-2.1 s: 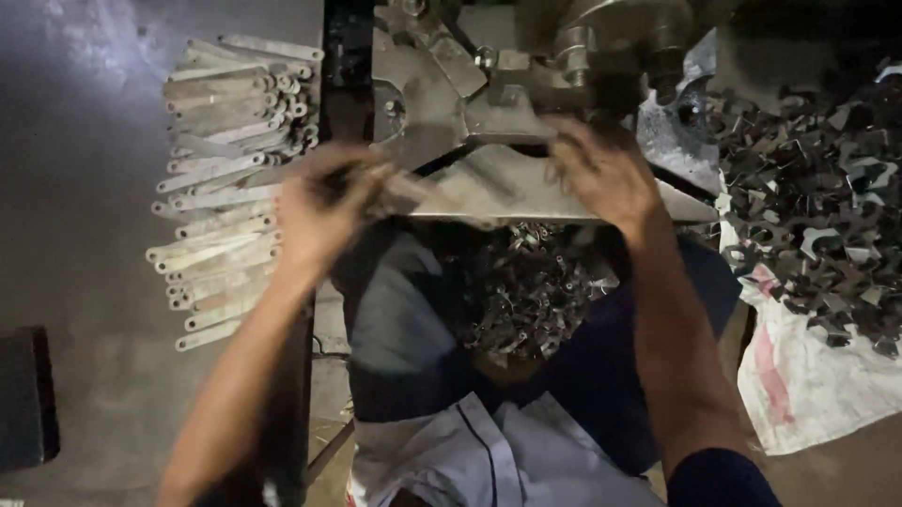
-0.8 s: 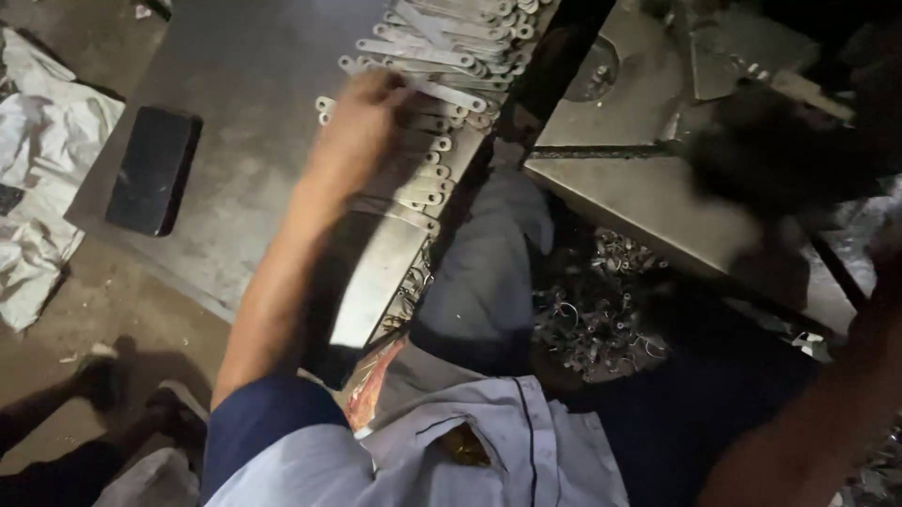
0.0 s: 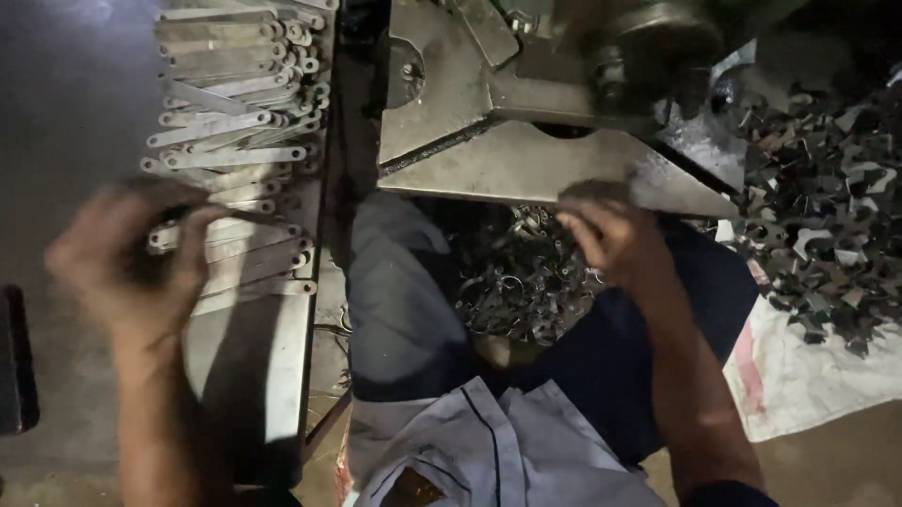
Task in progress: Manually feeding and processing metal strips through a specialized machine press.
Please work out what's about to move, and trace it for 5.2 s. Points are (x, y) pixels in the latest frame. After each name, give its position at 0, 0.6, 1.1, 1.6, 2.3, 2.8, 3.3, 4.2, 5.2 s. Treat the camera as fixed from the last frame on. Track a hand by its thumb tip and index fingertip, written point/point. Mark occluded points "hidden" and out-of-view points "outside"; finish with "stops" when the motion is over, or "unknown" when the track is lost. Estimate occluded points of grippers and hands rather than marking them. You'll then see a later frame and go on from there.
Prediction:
flat metal strip with end holes: (242, 215) (590, 53) hidden hidden hidden hidden hidden hidden hidden
flat metal strip with end holes: hidden hidden hidden hidden (204, 227) (204, 227) (204, 227) (418, 190) hidden
left hand: (215, 199)/(211, 202) (529, 33)/(533, 16) (484, 88)/(509, 44) (154, 278)/(150, 254) (405, 127)/(404, 111) (526, 72)/(539, 39) (372, 175)/(383, 140) (387, 139)/(383, 119) (351, 197)/(361, 159)
right hand: (563, 220)/(562, 198) (661, 95)/(652, 94) (711, 92)/(725, 55) (550, 279)/(550, 254) (566, 138)/(579, 96) (675, 75)/(686, 59) (697, 145)/(707, 138) (585, 126)/(609, 97) (720, 173)/(724, 173)

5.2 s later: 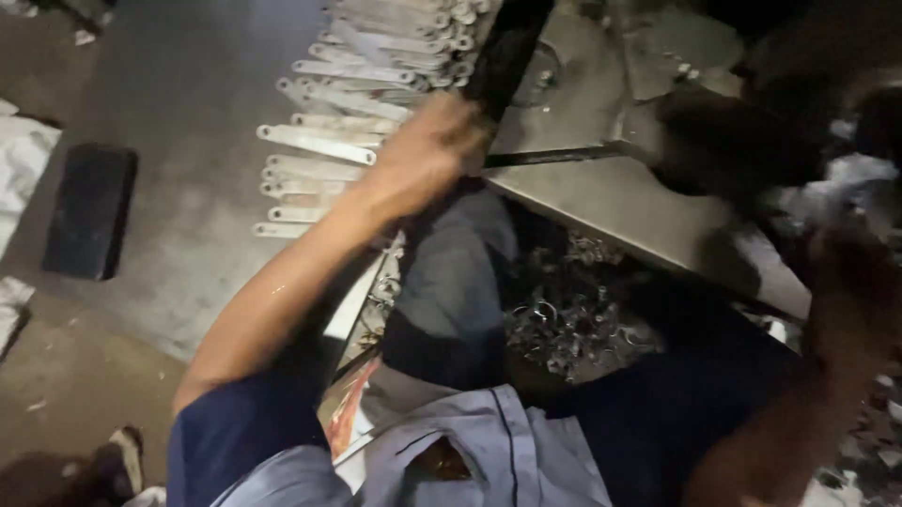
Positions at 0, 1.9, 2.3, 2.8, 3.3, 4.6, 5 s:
flat metal strip with end holes: hidden hidden hidden (429, 86) (741, 94) hidden hidden
flat metal strip with end holes: hidden hidden hidden hidden (355, 200) (355, 200) (372, 208)
left hand: (456, 154)/(479, 122) (398, 142)/(421, 102) (287, 147)/(274, 123) (422, 85)/(439, 58) (705, 55)/(718, 42) (279, 186)/(291, 173) (313, 206)/(299, 183)
right hand: (809, 245)/(812, 248) (782, 232)/(787, 233) (598, 290)/(603, 264) (680, 252)/(669, 218) (788, 174)/(779, 171) (609, 293)/(615, 268) (640, 282)/(649, 252)

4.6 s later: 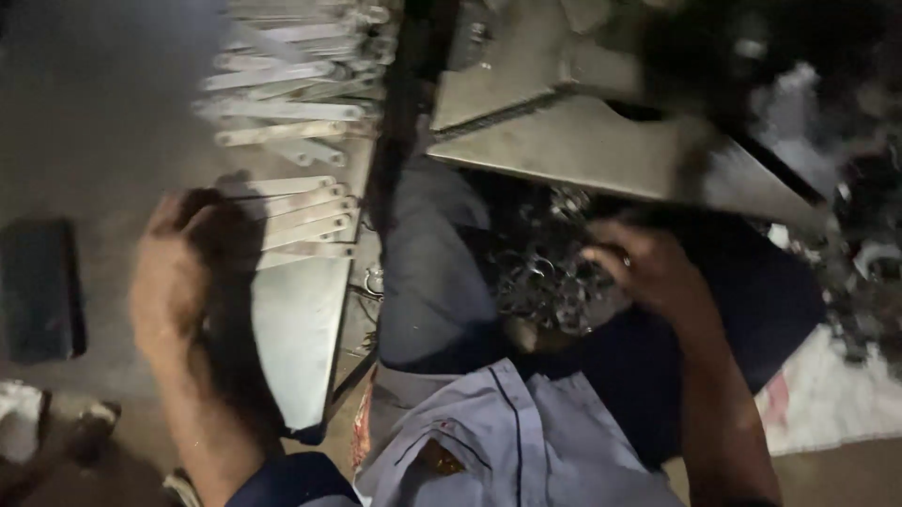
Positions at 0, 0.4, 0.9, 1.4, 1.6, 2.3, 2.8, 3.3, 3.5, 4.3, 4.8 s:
flat metal strip with end holes: (296, 228) (321, 220) (561, 133) hidden hidden hidden hidden (573, 195) hidden hidden hidden
flat metal strip with end holes: hidden hidden (299, 188) (299, 188) (299, 188) (430, 138) (518, 105) hidden hidden hidden hidden
flat metal strip with end holes: hidden hidden hidden hidden hidden hidden hidden (286, 246) (286, 246) (305, 238) (277, 228)
left hand: (218, 217)/(230, 199) (264, 228)/(242, 208) (532, 97)/(527, 80) (616, 10)/outside (618, 27)/(621, 2) (198, 199)/(201, 179) (487, 74)/(485, 52) (598, 42)/(613, 6) (611, 39)/(617, 9) (250, 272)/(241, 251) (222, 276)/(214, 241)
right hand: (588, 257)/(590, 230) (616, 240)/(621, 208) (736, 160)/(717, 128) (804, 52)/(813, 33) (778, 48)/(784, 37) (594, 260)/(595, 234) (653, 102)/(702, 62) (768, 51)/(819, 34) (781, 59)/(830, 20) (587, 270)/(583, 240) (599, 251)/(602, 223)

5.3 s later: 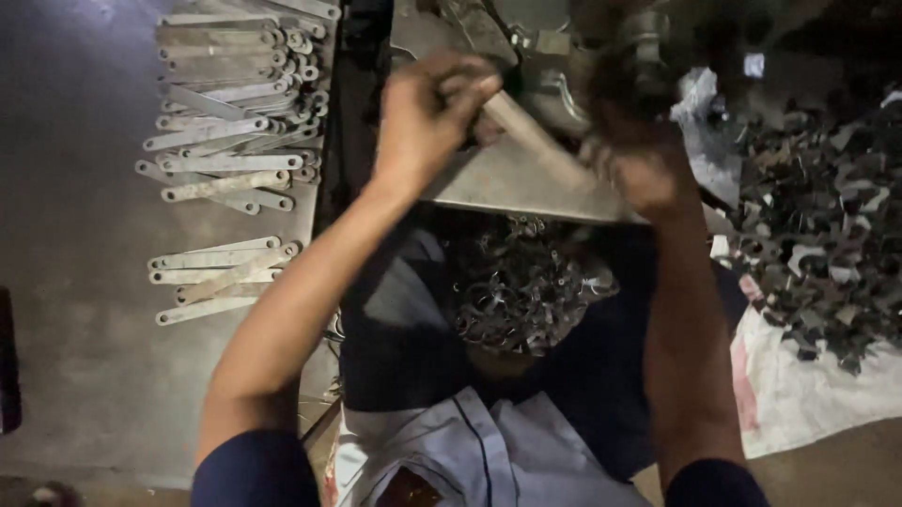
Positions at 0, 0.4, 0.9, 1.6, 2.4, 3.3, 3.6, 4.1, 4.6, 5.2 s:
flat metal strip with end holes: (538, 141) hidden hidden hidden (530, 162) stops
flat metal strip with end holes: (211, 261) (211, 261) (214, 259) (216, 256) (596, 71) hidden hidden hidden (517, 166) (517, 166)
flat metal strip with end holes: (237, 273) (237, 273) (237, 273) (237, 273) (237, 273) (224, 276) (219, 277) (425, 184) (587, 67) hidden
left hand: (494, 88)/(487, 70) (515, 73)/(531, 43) (342, 219)/(354, 184) (136, 278)/(132, 255) (527, 63)/(546, 48) (210, 274)/(223, 255) (181, 310)/(168, 296) (393, 137)/(400, 120) (526, 58)/(540, 42) (319, 225)/(318, 188)
right hand: (637, 157)/(625, 128) (672, 88)/(697, 67) unknown

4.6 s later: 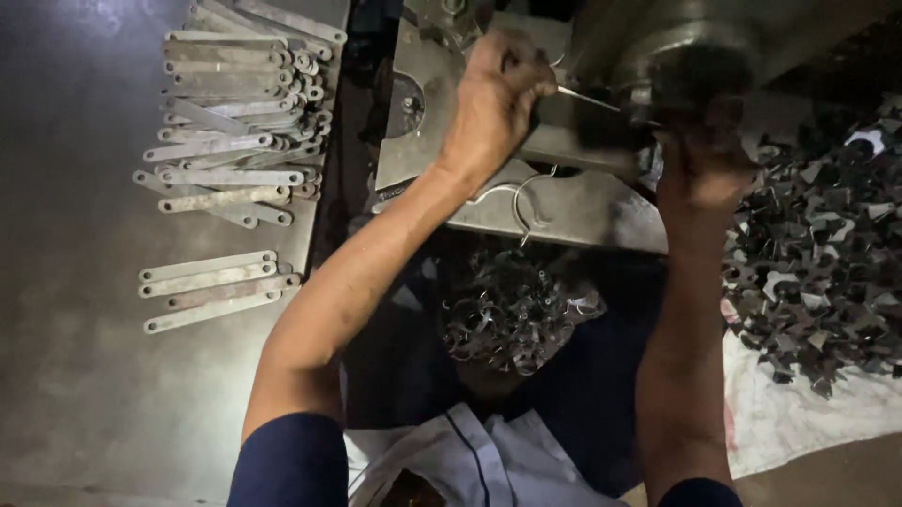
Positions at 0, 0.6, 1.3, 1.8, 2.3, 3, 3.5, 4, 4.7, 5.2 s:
flat metal strip with end holes: (589, 100) hidden hidden (522, 219) hidden hidden hidden hidden hidden hidden
flat metal strip with end holes: (207, 265) (207, 265) (152, 266) (596, 115) hidden hidden hidden (607, 212) stops
flat metal strip with end holes: (207, 280) (207, 280) (207, 280) (207, 280) (207, 280) (214, 279) (470, 198) (609, 96) hidden hidden
dark gray metal strip: hidden hidden (230, 276) (230, 276) (230, 276) (230, 276) (230, 276) (230, 276) (220, 278) (211, 279)
left hand: (529, 89)/(543, 74) (313, 245)/(314, 208) (135, 276)/(142, 270) (551, 84)/(552, 79) (481, 129)/(514, 87) (139, 285)/(138, 272) (434, 161)/(435, 149) (559, 83)/(561, 70) (191, 287)/(190, 252) (161, 291)/(166, 276)

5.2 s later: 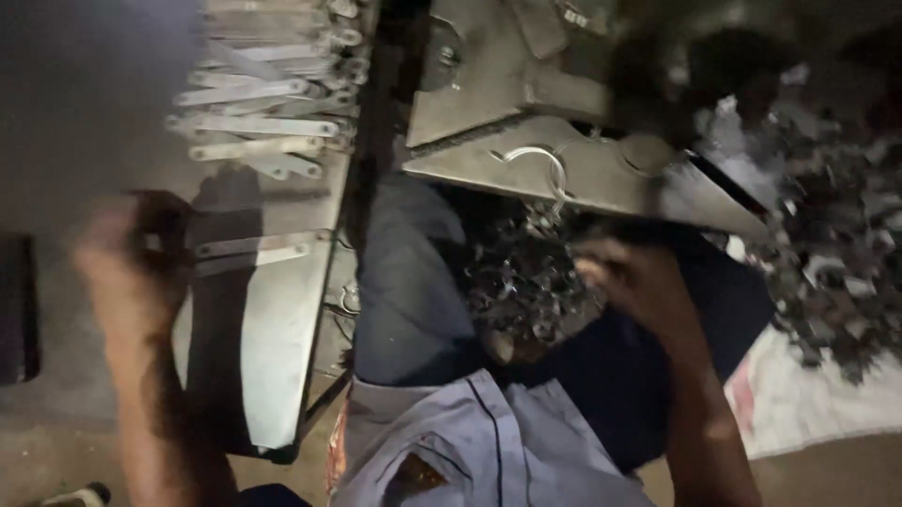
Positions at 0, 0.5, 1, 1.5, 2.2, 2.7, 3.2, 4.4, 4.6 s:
dark gray metal strip: (233, 214) (611, 68) hidden hidden hidden hidden hidden hidden hidden
rusty metal strip: (261, 242) (261, 242) (261, 242) (219, 272) (310, 185) (624, 68) hidden hidden hidden
pale flat metal strip with end holes: (247, 261) (247, 261) (247, 261) (247, 261) (247, 261) (247, 261) (247, 261) (379, 170) (570, 171)
left hand: (184, 220)/(188, 205) (587, 42)/(588, 32) (581, 42)/(582, 17) (191, 236)/(200, 220) (273, 165)/(271, 156) (585, 22)/(585, 14) (582, 30)/(582, 11) (345, 139)/(349, 130) (549, 109)/(551, 92)
right hand: (581, 271)/(580, 251) (666, 154)/(660, 117) (735, 87)/(755, 72) (663, 223)/(661, 214) (579, 247)/(579, 223) (684, 127)/(659, 119) (751, 73)/(768, 42) (637, 208)/(625, 191) (654, 116)/(684, 113)

